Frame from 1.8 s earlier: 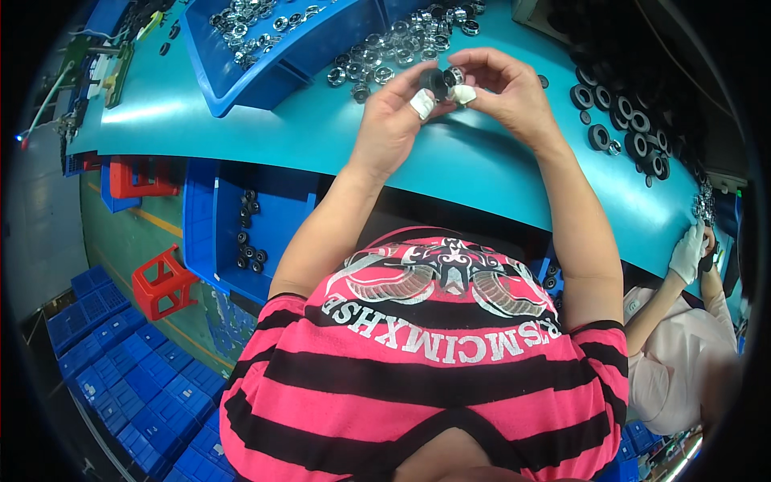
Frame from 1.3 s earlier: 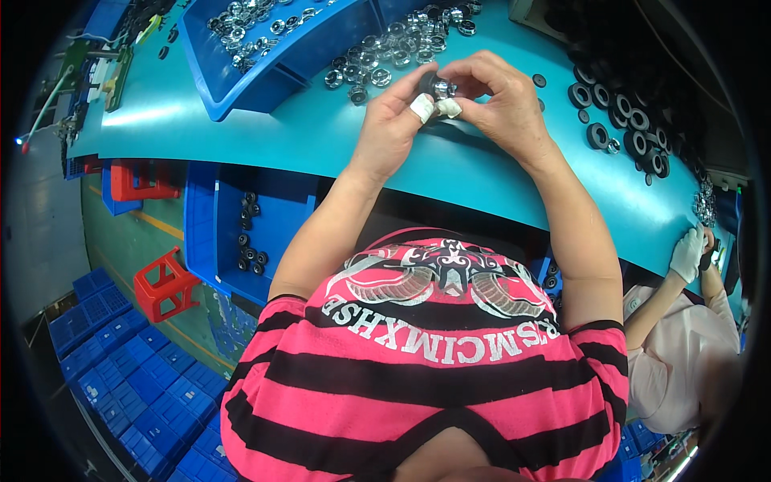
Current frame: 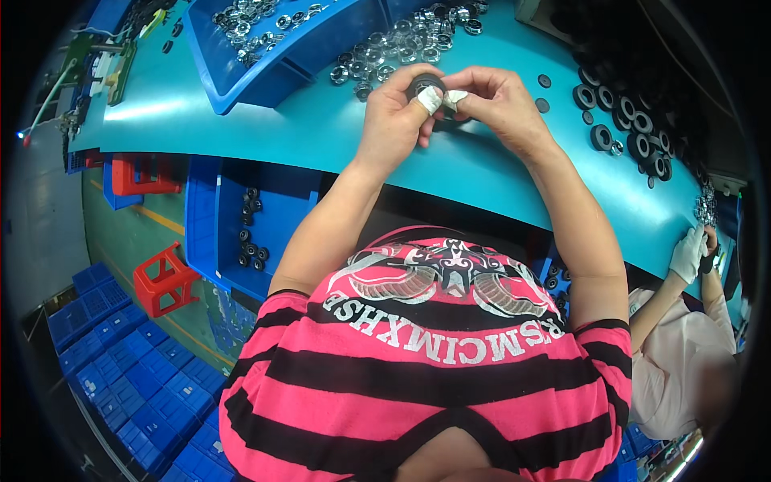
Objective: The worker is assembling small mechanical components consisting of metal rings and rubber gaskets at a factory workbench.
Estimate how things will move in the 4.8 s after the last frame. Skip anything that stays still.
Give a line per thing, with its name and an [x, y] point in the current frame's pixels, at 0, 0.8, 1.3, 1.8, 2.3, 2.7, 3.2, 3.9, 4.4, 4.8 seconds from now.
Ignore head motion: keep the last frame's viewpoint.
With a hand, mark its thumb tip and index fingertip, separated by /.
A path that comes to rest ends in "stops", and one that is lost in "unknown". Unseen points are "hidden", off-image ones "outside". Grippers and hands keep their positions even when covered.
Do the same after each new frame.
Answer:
black rubber ring: [425, 88] [430, 86] [441, 91] [447, 89] [449, 89] [446, 83] [434, 86] [427, 90] hidden hidden
shiny metal ring: [425, 89] [430, 87] [442, 92] [444, 89] [446, 86] [447, 84] [440, 86] [429, 90] hidden hidden
black rubber ring: [601, 137] [601, 137] [601, 137] [601, 137] [601, 137] [601, 137] [601, 137] [601, 131] [601, 127] [518, 49]
left hand: [439, 94]/[442, 76] [445, 104]/[442, 64] [452, 112]/[450, 72] [450, 108]/[449, 69] [448, 105]/[452, 69] [451, 108]/[446, 64] [434, 95]/[433, 74] [440, 116]/[420, 75] [237, 199]/[217, 179] [446, 111]/[446, 69]
right hand: [450, 99]/[440, 88] [452, 93]/[440, 85] [451, 92]/[445, 91] [447, 99]/[447, 90] [446, 98]/[449, 90] [464, 78]/[451, 69] [458, 84]/[444, 79] [535, 67]/[533, 53] [590, 137]/[605, 115] [515, 78]/[522, 36]

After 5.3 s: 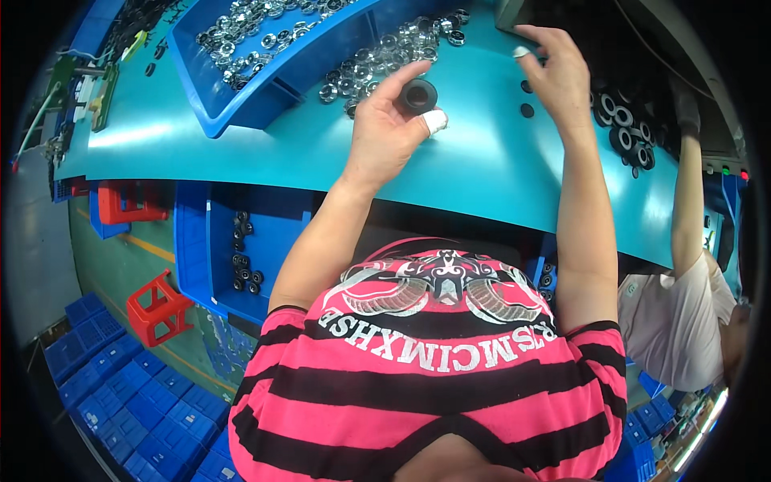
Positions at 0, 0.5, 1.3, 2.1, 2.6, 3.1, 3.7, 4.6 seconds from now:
shiny metal ring: hidden hidden hidden [467, 79] [445, 94] [442, 93] [421, 95] [421, 98]
black rubber ring: [549, 78] [541, 67] stops
left hand: [444, 119]/[432, 69] [452, 118]/[442, 81] [387, 77]/[440, 88] [406, 92]/[437, 79] [419, 95]/[433, 74] [426, 94]/[434, 75] stops
right hand: [521, 55]/[519, 30] [547, 67]/[548, 50] [567, 69]/[555, 50] [477, 93]/[462, 61] [453, 105]/[444, 79] [450, 104]/[443, 83] [447, 104]/[438, 75] [433, 101]/[430, 93]

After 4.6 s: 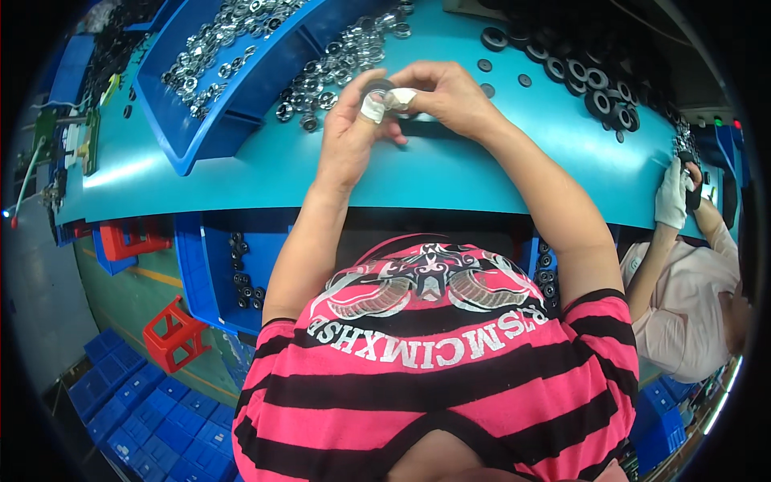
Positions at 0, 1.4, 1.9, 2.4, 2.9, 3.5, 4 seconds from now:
black rubber ring: [378, 94] [399, 70] [413, 70] [412, 72] [408, 75] [407, 71] [402, 73]
shiny metal ring: [378, 96] [399, 73] [411, 73] [409, 74] [408, 75] [406, 72] [402, 73]
left hand: [380, 96]/[386, 72] [412, 83]/[402, 50] [413, 91]/[409, 51] [402, 92]/[407, 55] [413, 94]/[408, 53] [400, 95]/[403, 54] [408, 90]/[407, 54]
right hand: [390, 98]/[388, 89] [406, 73]/[397, 62] [410, 73]/[405, 63] [403, 72]/[405, 68] [404, 75]/[402, 71] [402, 73]/[407, 64] [400, 73]/[401, 66]

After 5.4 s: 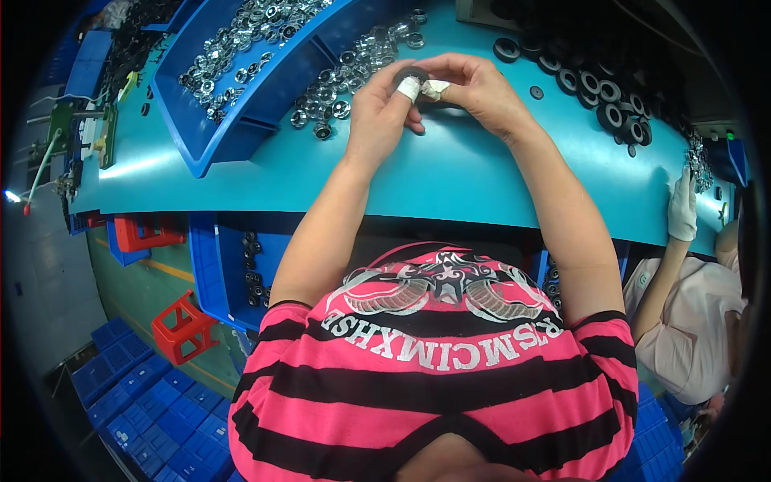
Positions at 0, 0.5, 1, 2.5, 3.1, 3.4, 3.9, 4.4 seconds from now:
left hand: [413, 85]/[418, 65] [409, 84]/[415, 69] [425, 95]/[416, 55] [413, 87]/[417, 70] [423, 96]/[412, 58] [425, 100]/[416, 65] stops
right hand: [427, 91]/[417, 70] [423, 95]/[410, 74] [430, 85]/[416, 67] [434, 88]/[419, 73] [436, 77]/[422, 66] [428, 86]/[421, 75] [439, 80]/[420, 70] [438, 82]/[420, 71]

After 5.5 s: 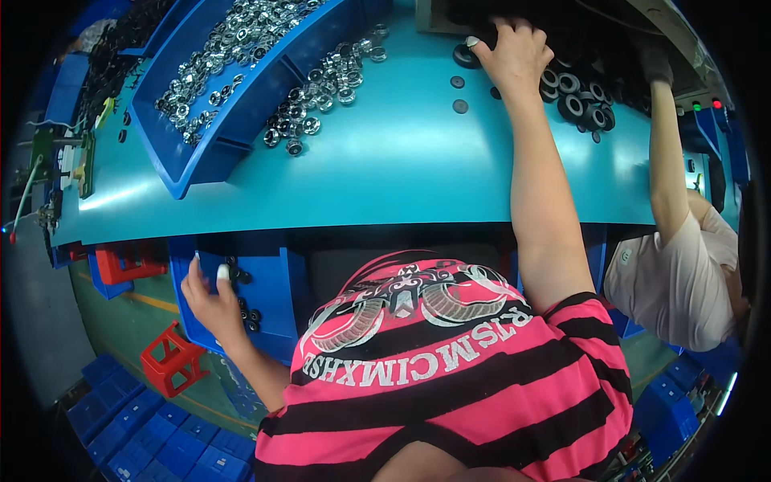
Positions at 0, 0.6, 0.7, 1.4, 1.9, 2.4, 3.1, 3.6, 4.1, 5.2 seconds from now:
black rubber ring: hidden [380, 78] [374, 84] [360, 103] [363, 105] [363, 106] [355, 105] [361, 111] [363, 114] [361, 105]
shiny metal ring: hidden hidden hidden hidden hidden hidden [411, 98] [394, 99] [396, 101] [385, 100]
left hand: [220, 274]/[200, 258] [383, 108]/[367, 68] [381, 108]/[367, 69] [377, 119]/[357, 85] [384, 122]/[362, 89] [382, 123]/[361, 91] [371, 122]/[357, 80] [379, 127]/[363, 90] [385, 124]/[362, 101] [369, 116]/[366, 84]
right hand: [481, 43]/[495, 23] [390, 94]/[395, 60] [385, 101]/[388, 64] [387, 101]/[366, 73] [376, 118]/[360, 100] [371, 123]/[353, 103] [407, 113]/[398, 96] [400, 112]/[380, 98] [404, 109]/[384, 98] [389, 115]/[381, 92]

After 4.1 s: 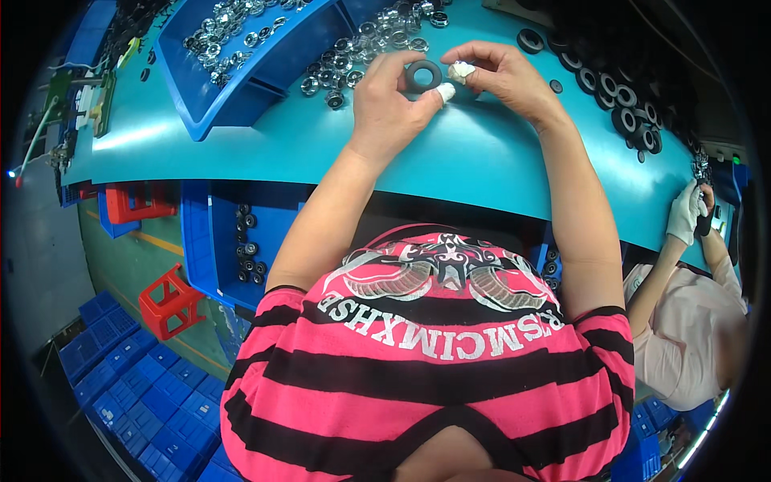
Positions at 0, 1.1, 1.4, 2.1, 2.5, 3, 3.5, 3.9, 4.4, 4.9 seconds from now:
black rubber ring: [423, 76] [423, 66] [431, 73] [424, 72] [417, 68] [411, 70] [416, 70] [418, 60] [429, 64] [325, 126]
shiny metal ring: [458, 70] [450, 67] [446, 73] [437, 79] [419, 71] [412, 71] [416, 65] [420, 60] [431, 64] [326, 126]
left hand: [444, 91]/[423, 62] [432, 79]/[430, 46] [442, 89]/[444, 54] [419, 66]/[440, 55] [426, 73]/[431, 55] [422, 71]/[427, 58] [419, 68]/[429, 53] [432, 79]/[427, 40] [436, 84]/[432, 46] [328, 155]/[324, 105]
right hand: [466, 80]/[445, 65] [453, 83]/[447, 57] [451, 87]/[447, 65] [440, 89]/[444, 69] [435, 91]/[430, 55] [427, 98]/[419, 74] [438, 83]/[424, 61] [442, 76]/[428, 62] [455, 62]/[437, 57] [531, 51]/[534, 26]

